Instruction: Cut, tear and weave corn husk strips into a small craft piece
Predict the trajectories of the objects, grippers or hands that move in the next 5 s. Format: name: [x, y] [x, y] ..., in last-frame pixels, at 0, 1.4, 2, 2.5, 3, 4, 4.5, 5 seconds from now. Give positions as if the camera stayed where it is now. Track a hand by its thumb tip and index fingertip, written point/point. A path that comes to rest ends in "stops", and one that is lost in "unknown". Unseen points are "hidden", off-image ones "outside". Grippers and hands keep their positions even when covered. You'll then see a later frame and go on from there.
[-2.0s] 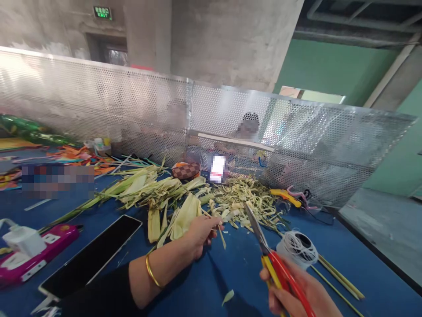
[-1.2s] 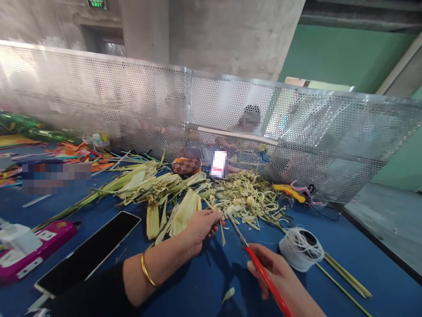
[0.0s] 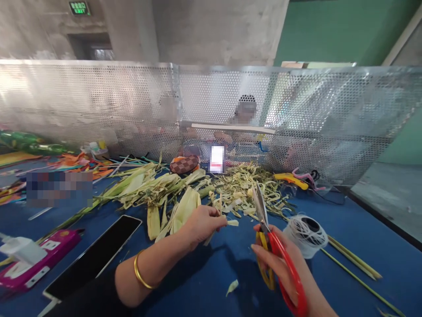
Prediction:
red and yellow scissors: [272, 242] [279, 248] [259, 267] [257, 268] [264, 259] [279, 243] [272, 257] [269, 260]
small woven corn husk piece: [221, 220] [219, 224] [211, 214] [217, 221] [218, 221] stops
left hand: [227, 224]/[223, 230] [224, 226]/[221, 233] [214, 211]/[213, 219] [223, 220]/[222, 227] [224, 219]/[224, 228] [227, 220]/[222, 220] [225, 218]/[223, 219] [227, 222]/[221, 220]
right hand: [251, 240]/[255, 230] [266, 232]/[261, 228] [253, 260]/[240, 261] [238, 259]/[239, 270] unknown

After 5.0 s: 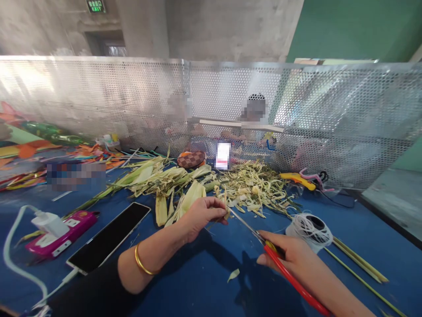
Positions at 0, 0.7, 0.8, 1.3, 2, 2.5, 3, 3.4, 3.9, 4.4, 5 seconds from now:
red and yellow scissors: [270, 252] [269, 250] [269, 250] [269, 250] [267, 246] [261, 248] [265, 240] [270, 240] [268, 239] [263, 248] [267, 248]
small woven corn husk piece: [225, 210] [225, 207] [225, 207] [225, 207] [227, 209] [227, 214] [227, 213] [241, 229] [238, 226] [214, 197] [224, 206]
left hand: [231, 213]/[225, 211] [231, 208]/[224, 206] [231, 209]/[224, 207] [229, 209]/[223, 207] [231, 208]/[229, 214] [233, 212]/[231, 219] [233, 215]/[231, 216] [245, 228]/[240, 224] [243, 223]/[238, 222] [219, 193]/[215, 198] [227, 203]/[222, 204]
right hand: [256, 257]/[254, 249] [256, 256]/[256, 253] [255, 256]/[254, 250] [255, 256]/[254, 247] [254, 250]/[252, 232] [246, 254]/[246, 250] [250, 242]/[250, 232] [252, 239]/[252, 221] [253, 240]/[257, 223] [252, 258]/[251, 240] [251, 252]/[252, 234]

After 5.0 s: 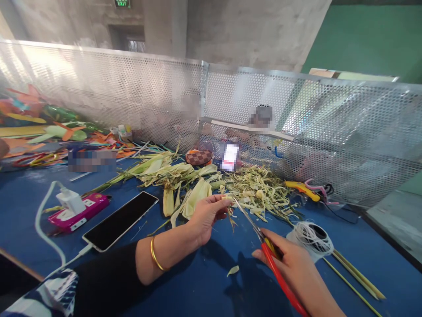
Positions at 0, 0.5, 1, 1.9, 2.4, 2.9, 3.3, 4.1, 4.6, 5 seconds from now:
red and yellow scissors: [268, 248] [269, 245] [261, 256] [284, 270] stops
small woven corn husk piece: [230, 203] [227, 202] [230, 203] [235, 211] [234, 216] [236, 216] [235, 219] [234, 212] [237, 211] [230, 215]
left hand: [234, 201]/[229, 202] [229, 196]/[227, 200] [232, 205]/[229, 204] [243, 210]/[236, 213] [237, 207]/[231, 214] [238, 211]/[232, 215] [239, 211]/[234, 217] [236, 201]/[232, 215] [241, 214]/[243, 209] [239, 214]/[236, 214]
right hand: [253, 249]/[254, 234] [260, 246]/[261, 235] [267, 260]/[258, 241] [231, 216]/[232, 227] [232, 222]/[233, 236] [234, 219]/[234, 229] [237, 219]/[238, 233] [239, 221]/[238, 225] [242, 218]/[240, 227] [233, 221]/[234, 230]

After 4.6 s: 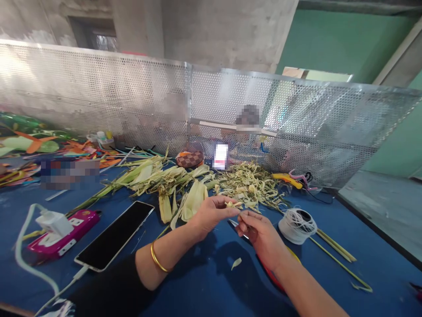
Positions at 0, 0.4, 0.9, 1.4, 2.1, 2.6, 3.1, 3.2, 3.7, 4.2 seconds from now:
red and yellow scissors: [264, 260] [264, 260] [264, 260] [264, 260] [266, 247] [266, 211] [264, 218] [261, 219] [259, 222] [259, 221]
small woven corn husk piece: [235, 208] [229, 213] [229, 207] [231, 207] [226, 203] [231, 191] stops
left hand: [240, 211]/[240, 205] [238, 211]/[235, 211] [237, 208]/[230, 216] [233, 201]/[231, 207] [229, 195]/[226, 199] [233, 186]/[231, 187] [236, 189]/[233, 190] stops
right hand: [241, 214]/[240, 222] [233, 218]/[234, 227] [233, 216]/[231, 223] [232, 216]/[230, 226] [278, 255]/[263, 233] [256, 217]/[254, 201] [252, 224]/[252, 212] [249, 226]/[249, 213] stops

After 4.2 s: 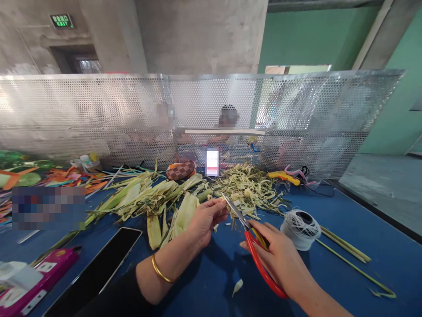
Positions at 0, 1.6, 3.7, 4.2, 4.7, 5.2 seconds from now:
red and yellow scissors: [253, 238] [266, 234] [267, 235] [267, 235] [271, 231] [261, 245]
right hand: [245, 237]/[242, 224] [255, 237]/[254, 215] [260, 235]/[257, 217] [260, 237]/[256, 217] [263, 230]/[259, 216] [269, 247]/[260, 237]

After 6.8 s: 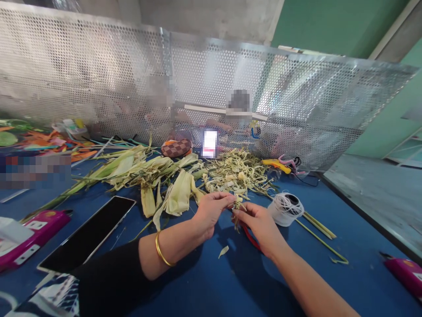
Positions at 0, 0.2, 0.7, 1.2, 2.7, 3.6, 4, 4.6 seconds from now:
red and yellow scissors: [250, 233] [250, 233] [250, 233] [250, 233] [250, 222] [253, 216] [243, 209] [243, 220]
broad pale corn husk: [179, 193] [179, 193] [179, 193] [179, 193] [179, 193] [178, 199] [191, 197] [191, 197]
smaller pale corn husk piece: [198, 195] [198, 195] [198, 195] [198, 195] [198, 195] [199, 206] [210, 211] [218, 201]
left hand: [237, 196]/[234, 200] [239, 197]/[238, 201] [238, 192]/[233, 203] [240, 199]/[235, 203] [212, 173]/[212, 174] [192, 177]/[184, 182] [204, 179]/[200, 182] [200, 178]/[196, 180]
right hand: [234, 209]/[238, 216] [233, 210]/[237, 218] [233, 211]/[237, 217] [235, 209]/[238, 216] [268, 234]/[254, 216] [254, 220]/[249, 213] [237, 203]/[237, 201] [233, 186]/[236, 191]

